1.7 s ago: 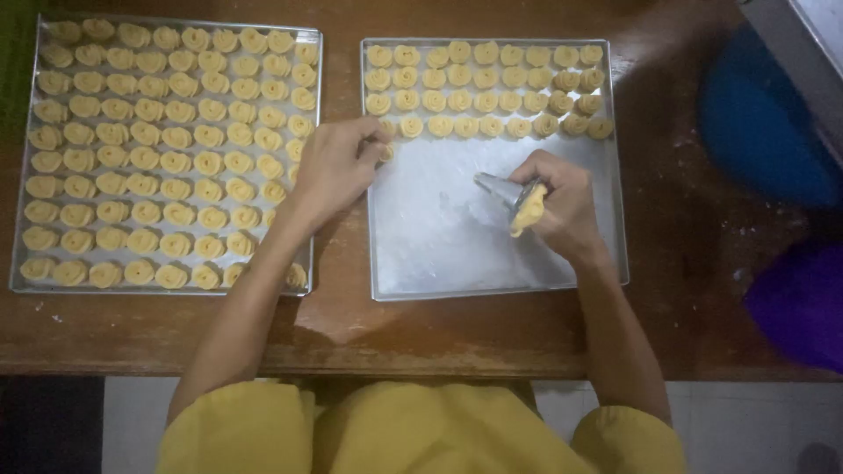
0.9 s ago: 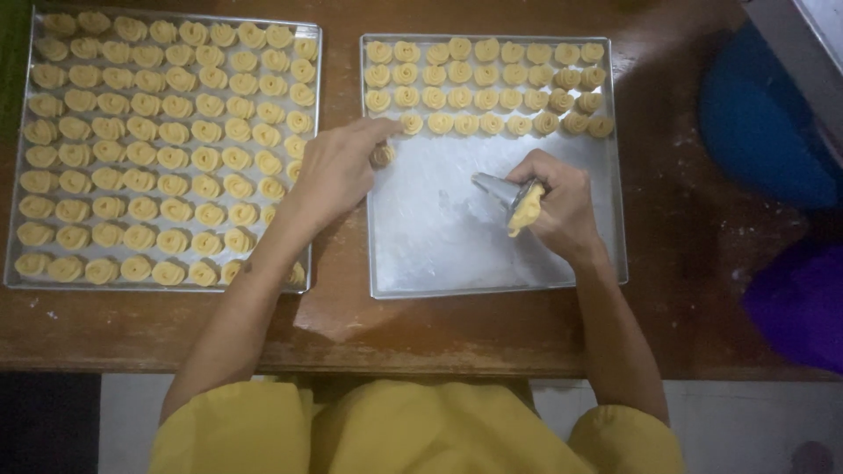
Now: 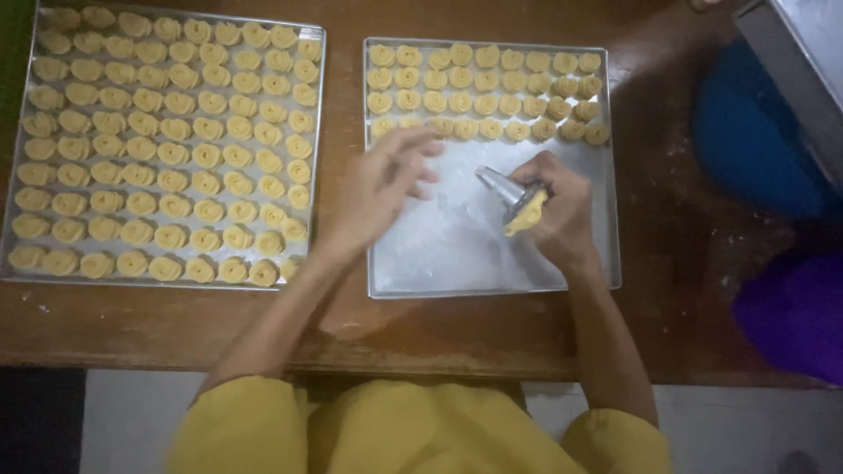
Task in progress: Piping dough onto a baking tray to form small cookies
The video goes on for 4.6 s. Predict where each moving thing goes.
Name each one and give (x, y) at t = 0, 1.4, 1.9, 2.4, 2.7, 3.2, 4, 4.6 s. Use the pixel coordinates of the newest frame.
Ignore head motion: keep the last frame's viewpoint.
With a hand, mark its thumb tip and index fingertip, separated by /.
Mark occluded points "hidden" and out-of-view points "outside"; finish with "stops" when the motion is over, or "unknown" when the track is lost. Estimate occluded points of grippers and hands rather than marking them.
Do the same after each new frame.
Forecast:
metal piping nozzle with dough: (511, 195) (457, 182) (452, 178) (467, 180) (469, 181) (463, 176) stops
left hand: (418, 162)/(429, 141) (441, 154)/(461, 148) (428, 148)/(453, 152) (470, 171)/(487, 155) (470, 170)/(488, 162) (460, 167)/(482, 160) (463, 168)/(484, 165) (464, 169)/(484, 166)
right hand: (507, 197)/(514, 186) (474, 202)/(468, 158) (466, 223)/(444, 190) (478, 200)/(474, 162) (479, 194)/(480, 169) (471, 184)/(469, 168) (465, 180)/(480, 181) (473, 180)/(480, 178)

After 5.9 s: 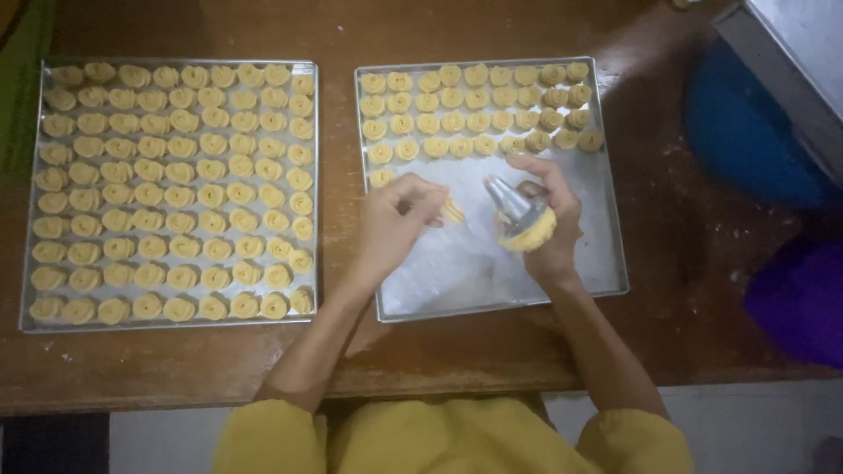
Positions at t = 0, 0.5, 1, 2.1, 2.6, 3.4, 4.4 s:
metal piping nozzle with dough: (516, 211) (477, 242) (468, 251) (483, 237) (485, 237) (486, 217) (475, 216)
yellow dough rosette: (450, 211) (439, 187) (445, 210) (413, 175) stops
left hand: (442, 195)/(445, 195) (417, 178)/(425, 175) (440, 198)/(440, 190) (407, 176)/(411, 171) (392, 172)/(422, 144) (482, 211)/(494, 193) (482, 209)/(481, 199)
right hand: (505, 196)/(513, 163) (462, 241)/(464, 184) (462, 249)/(452, 188) (477, 236)/(469, 190) (479, 240)/(469, 192) (484, 210)/(491, 194) (481, 225)/(480, 190)

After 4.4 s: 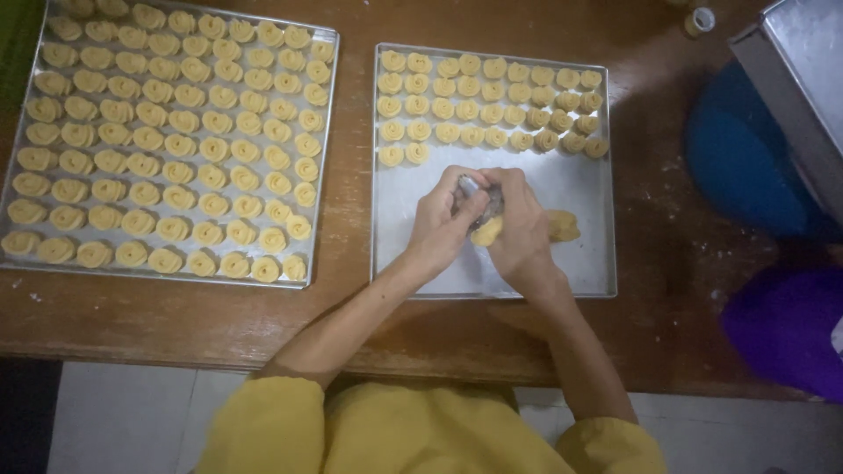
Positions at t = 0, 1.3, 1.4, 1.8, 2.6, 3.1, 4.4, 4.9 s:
metal piping nozzle with dough: (479, 201) (452, 174) (455, 175) (449, 176) (443, 176) (449, 179) (432, 167) (434, 165)
left hand: (486, 196)/(486, 186) (467, 203)/(463, 166) (466, 204)/(472, 168) (421, 157)/(462, 160) (444, 177)/(454, 153) (457, 176)/(471, 169) (434, 168)/(449, 166) (440, 167)/(450, 159)
right hand: (484, 211)/(488, 175) (478, 223)/(470, 183) (482, 205)/(473, 186) (495, 203)/(495, 184) (463, 214)/(477, 175) (472, 207)/(464, 174) (448, 184)/(447, 173) (450, 175)/(449, 170)

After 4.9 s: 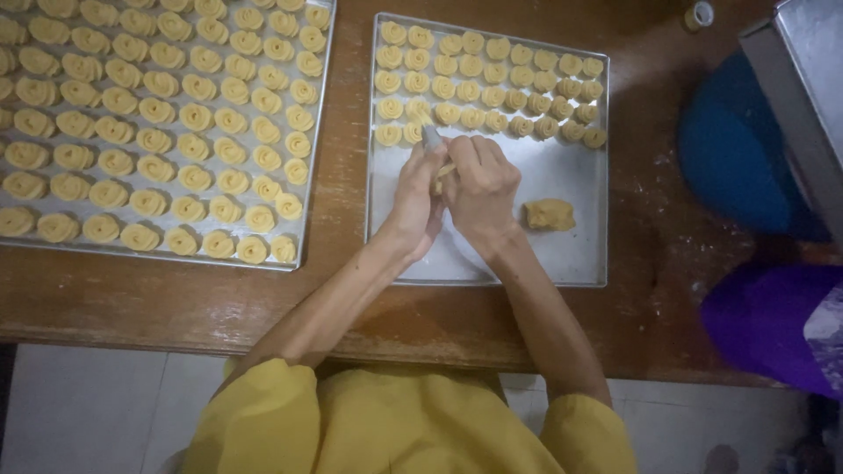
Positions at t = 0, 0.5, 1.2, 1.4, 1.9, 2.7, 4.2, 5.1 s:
metal piping nozzle with dough: (435, 146) (468, 162) (522, 187) (534, 182) (516, 200) (479, 212) (500, 197) (498, 198)
yellow dough rosette: hidden hidden (478, 160) (488, 158) (473, 155) (448, 150) (431, 125) (439, 140)
left hand: (441, 148)/(451, 141) (472, 163)/(485, 152) (466, 169)/(481, 172) (475, 184)/(486, 175) (484, 178)/(494, 163) (435, 134)/(443, 129) (428, 123)/(435, 117) (435, 126)/(468, 102)
right hand: (451, 157)/(451, 152) (478, 170)/(479, 154) (521, 179)/(527, 177) (534, 178)/(537, 173) (510, 191)/(515, 185) (475, 209)/(472, 163) (495, 194)/(508, 138) (493, 199)/(504, 140)

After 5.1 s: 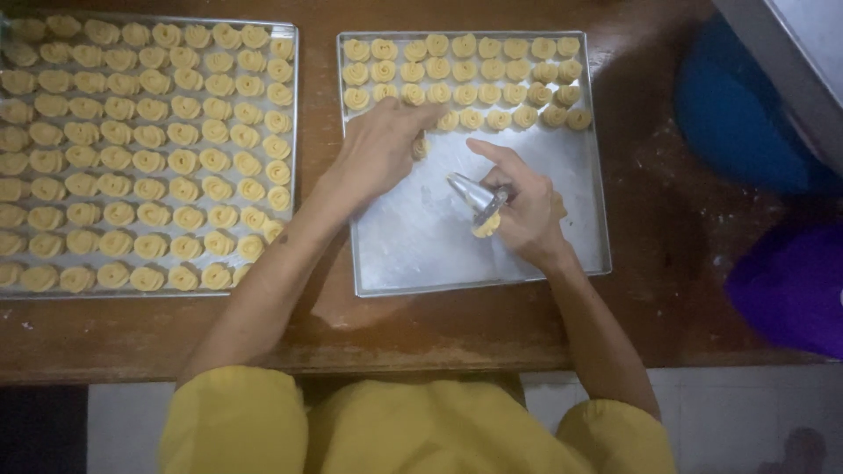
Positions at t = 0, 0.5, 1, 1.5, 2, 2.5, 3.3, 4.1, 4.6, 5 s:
metal piping nozzle with dough: (477, 199) (490, 190) (476, 186) (472, 170) (453, 162) (435, 161) (424, 155) (418, 150) (432, 159) (426, 157)
left hand: (410, 136)/(439, 107) (421, 129)/(441, 104) (481, 187)/(486, 167) (479, 171)/(483, 159) (458, 160)/(460, 151) (422, 145)/(437, 150) (447, 168)/(437, 143) (407, 136)/(426, 134) (446, 160)/(462, 140) (433, 147)/(455, 142)
right hand: (473, 201)/(474, 141) (483, 197)/(477, 148) (489, 183)/(493, 173) (497, 176)/(488, 155) (467, 170)/(459, 139) (473, 192)/(476, 141) (455, 194)/(449, 145) (452, 193)/(445, 159) (450, 193)/(443, 148) (450, 178)/(443, 146)

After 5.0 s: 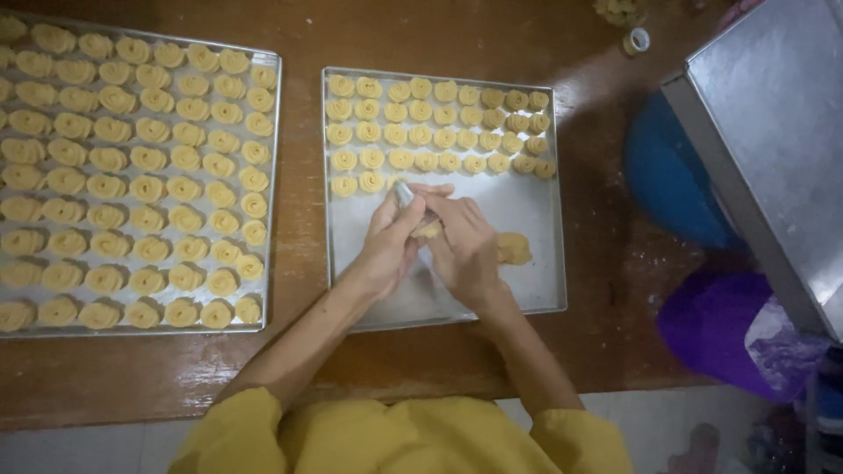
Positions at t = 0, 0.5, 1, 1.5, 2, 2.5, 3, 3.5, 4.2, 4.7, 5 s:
metal piping nozzle with dough: (410, 204) (414, 197) (413, 198) (424, 196) (428, 197) (463, 205) (481, 222) (486, 208) (450, 238) (473, 224) (497, 207)
yellow dough rosette: hidden hidden hidden hidden hidden hidden (444, 198) (433, 203) (423, 191) (425, 180) (428, 177)
left hand: (416, 195)/(437, 190) (421, 194)/(433, 189) (419, 196)/(436, 187) (427, 200)/(442, 193) (431, 201)/(446, 193) (455, 215)/(471, 200) (430, 205)/(440, 177) (428, 194)/(428, 196) (412, 181)/(421, 178) (422, 174)/(436, 166) (425, 174)/(432, 167)
right hand: (432, 226)/(427, 197) (442, 219)/(431, 195) (432, 220)/(427, 196) (437, 218)/(435, 198) (446, 216)/(438, 194) (467, 204)/(469, 196) (475, 213)/(475, 202) (486, 211)/(491, 173) (434, 235)/(436, 191) (459, 219)/(483, 163) (492, 196)/(508, 152)

